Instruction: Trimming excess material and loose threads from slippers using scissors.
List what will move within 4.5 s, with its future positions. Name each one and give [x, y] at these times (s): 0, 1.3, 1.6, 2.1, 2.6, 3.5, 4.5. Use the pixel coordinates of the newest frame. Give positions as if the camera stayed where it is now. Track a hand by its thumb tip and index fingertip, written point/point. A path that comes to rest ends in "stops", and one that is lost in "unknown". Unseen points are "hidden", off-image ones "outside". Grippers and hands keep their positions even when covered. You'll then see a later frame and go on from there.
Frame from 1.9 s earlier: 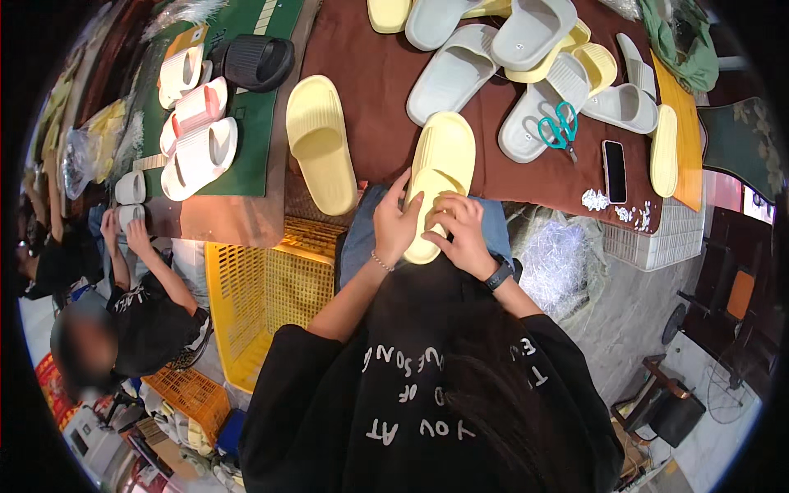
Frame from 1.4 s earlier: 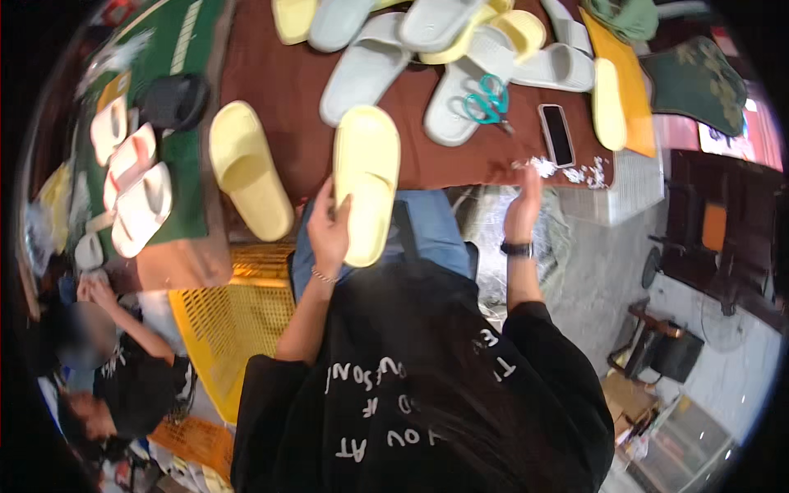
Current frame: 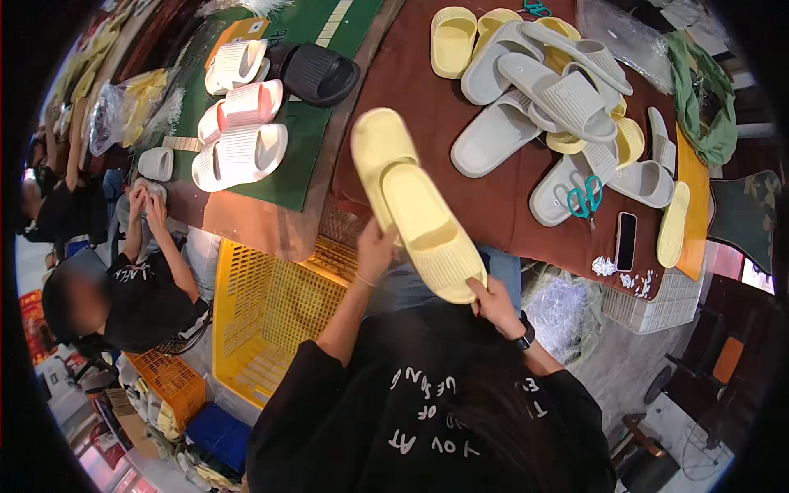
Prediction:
yellow slipper: [434, 234] [304, 29] stops
yellow slipper: [383, 160] [293, 16] stops
teal-handled scissors: [587, 202] [563, 239] [574, 263] [568, 268] [507, 247] [496, 210] [597, 200]
gray slipper: [498, 133] [510, 143] [490, 170] [436, 175] stops
left hand: [394, 227]/[394, 218] [482, 164]/[464, 155] [461, 206]/[446, 201] [415, 200]/[399, 187] [472, 196]/[471, 188] [466, 189]/[466, 186] [378, 209]/[377, 208]
right hand: [466, 278]/[463, 283] [557, 243]/[564, 243] [570, 265]/[579, 266] [558, 273]/[578, 272] [499, 265]/[514, 246] [510, 209]/[466, 224] [574, 223]/[573, 208]

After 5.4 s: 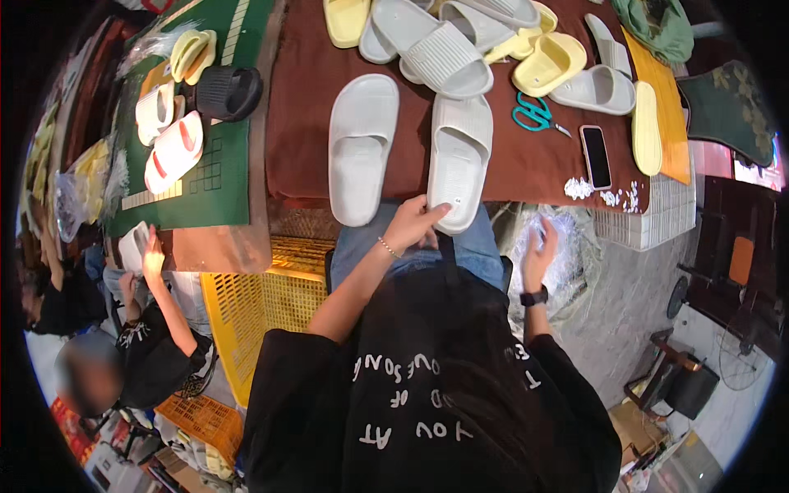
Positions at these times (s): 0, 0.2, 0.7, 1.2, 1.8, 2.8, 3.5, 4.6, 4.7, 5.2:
left hand: [449, 209]/[443, 210] [462, 228]/[459, 224] [463, 231]/[458, 227] [464, 232]/[458, 226] [468, 238]/[462, 227] [474, 240]/[465, 230] [479, 245]/[468, 234] stops
right hand: [534, 234]/[546, 223] [486, 223]/[492, 205] [477, 223]/[481, 212] [473, 220]/[481, 210] [475, 218]/[483, 211] [479, 223]/[487, 215] [482, 229]/[488, 220] [483, 219]/[489, 217] stops

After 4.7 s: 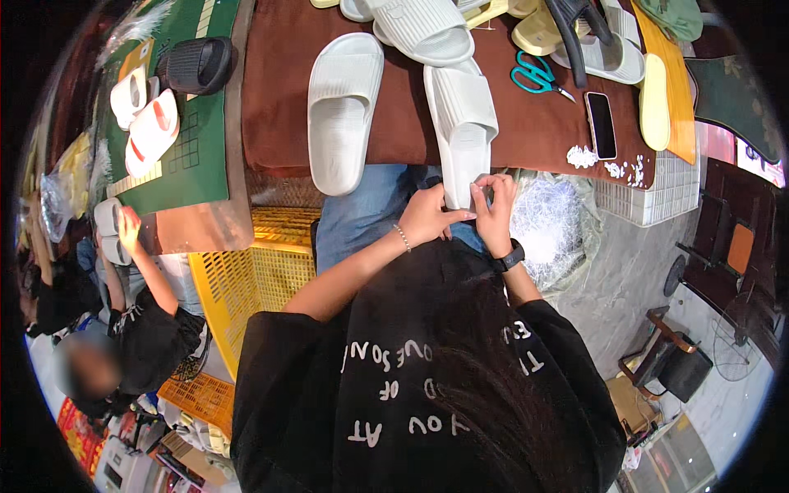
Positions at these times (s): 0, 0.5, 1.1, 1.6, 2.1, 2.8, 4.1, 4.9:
gray slipper: [343, 113] [343, 113] [343, 113] [343, 113] [343, 113] [343, 113] [351, 92] [199, 159]
gray slipper: [461, 128] [460, 129] [458, 130] [460, 133] [456, 134] [484, 164] [417, 158] [251, 171]
left hand: [471, 215]/[459, 202] [472, 215]/[459, 203] [469, 213]/[461, 200] [471, 212]/[462, 202] [461, 210]/[452, 203] [439, 243]/[441, 239] [362, 160]/[364, 166] [244, 200]/[244, 184]
right hand: [474, 188]/[480, 185] [475, 187]/[483, 183] [475, 186]/[483, 180] [521, 188]/[521, 185] [570, 151]/[583, 168] [537, 118]/[518, 111] [469, 208]/[453, 204] [452, 158]/[444, 137]

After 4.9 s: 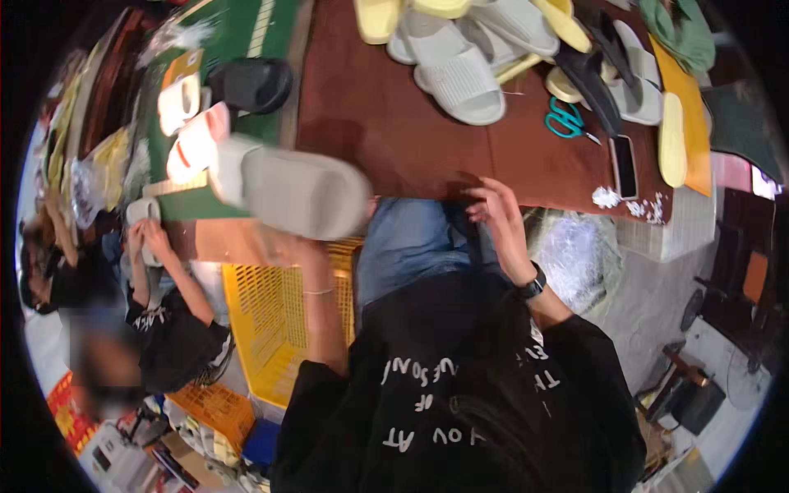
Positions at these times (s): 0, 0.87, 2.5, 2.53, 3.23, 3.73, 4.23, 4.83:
teal-handled scissors: [568, 122] [559, 178] [430, 214] [435, 208] [532, 155] stops
gray slipper: [253, 176] [221, 194] stops
gray slipper: [306, 195] [217, 161] stops
gray slipper: [452, 67] [451, 86] [339, 152] [339, 152] [339, 152] [359, 160] [434, 219] [438, 224]
left hand: [292, 221]/[292, 205] [451, 79]/[437, 81] [391, 210]/[385, 207] [389, 210]/[384, 208] [431, 188]/[430, 183] [350, 139]/[334, 141] [432, 206]/[420, 194] [442, 215]/[430, 203]
right hand: [493, 199]/[485, 179] [545, 181]/[566, 184] [423, 203]/[414, 225] [436, 196]/[424, 216] [508, 222]/[496, 237] [582, 253]/[597, 255] [456, 192]/[454, 171] [454, 195]/[462, 181]

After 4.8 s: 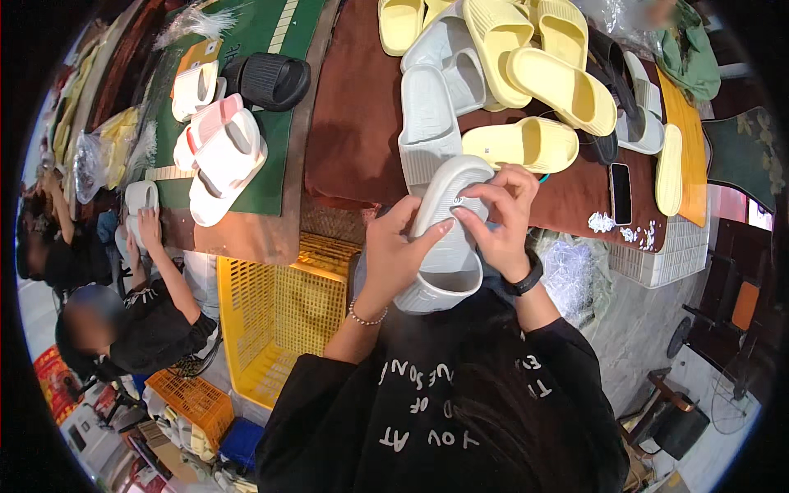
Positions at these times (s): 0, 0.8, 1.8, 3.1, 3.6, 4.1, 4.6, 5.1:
teal-handled scissors: [535, 174] [535, 174] [535, 174] [535, 174] [535, 174] [535, 174] [558, 183] [472, 253]
gray slipper: [444, 234] [457, 226] [341, 193] [236, 67] stops
gray slipper: [429, 126] [429, 126] [456, 173] [214, 82] stops
yellow slipper: [520, 145] [520, 145] [520, 145] [520, 145] [518, 154] [447, 180] stops
yellow slipper: [562, 90] [562, 90] [562, 90] [562, 90] [574, 99] [353, 162] [380, 161] [380, 167]
left hand: [448, 226]/[437, 213] [445, 226]/[441, 215] [271, 209]/[269, 199] [238, 106]/[240, 100] [532, 80]/[513, 61] [334, 214]/[334, 212] [403, 186]/[391, 169] [404, 189]/[402, 186]
right hand: [461, 208]/[470, 194] [603, 214]/[601, 218] [504, 188]/[504, 183] [536, 188]/[539, 180] [520, 164]/[566, 156] [461, 186]/[483, 143] [550, 196]/[564, 195] [486, 247]/[455, 254]

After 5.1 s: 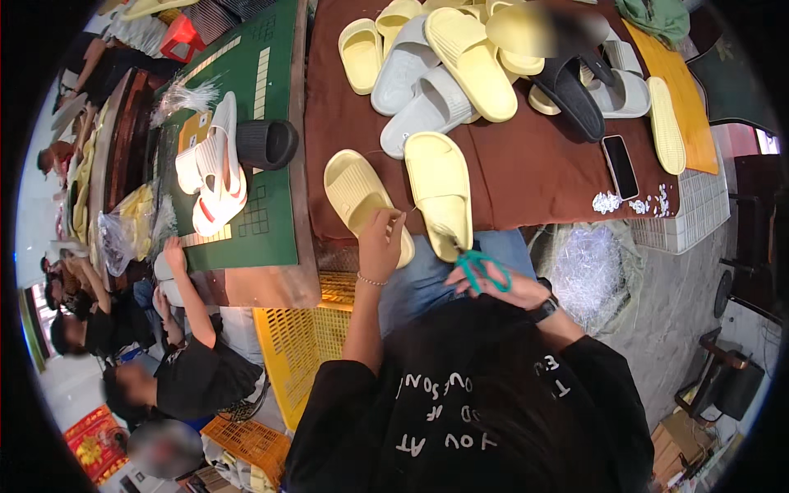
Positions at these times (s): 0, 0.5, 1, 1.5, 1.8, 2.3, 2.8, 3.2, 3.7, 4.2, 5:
teal-handled scissors: [476, 266] [462, 223] [502, 162] stops
yellow slipper: [440, 195] [440, 195] [440, 195] [446, 200] [450, 214] [435, 211] [411, 205] [455, 220] [466, 263] [438, 244] [237, 257]
yellow slipper: [365, 206] [365, 206] [365, 206] [365, 206] [365, 206] [365, 206] [365, 206] [365, 206] [364, 206] [362, 194] [245, 267]
left hand: [402, 219]/[399, 217] [401, 232]/[401, 232] [489, 258]/[489, 258] [443, 220]/[418, 203] [449, 218]/[447, 209] [439, 227]/[432, 213] [415, 216]/[407, 206] [449, 234]/[447, 223] [412, 249]/[410, 253] [411, 252]/[409, 243] [276, 256]/[290, 251]
right hand: [486, 258]/[461, 271] [461, 208]/[447, 221] [509, 250]/[494, 264] [585, 263]/[598, 259] [493, 259]/[496, 239] [470, 269]/[474, 259] [559, 234]/[561, 226] [603, 201]/[621, 211] [518, 218]/[509, 215] [485, 267]/[493, 282] [489, 182]/[499, 171]

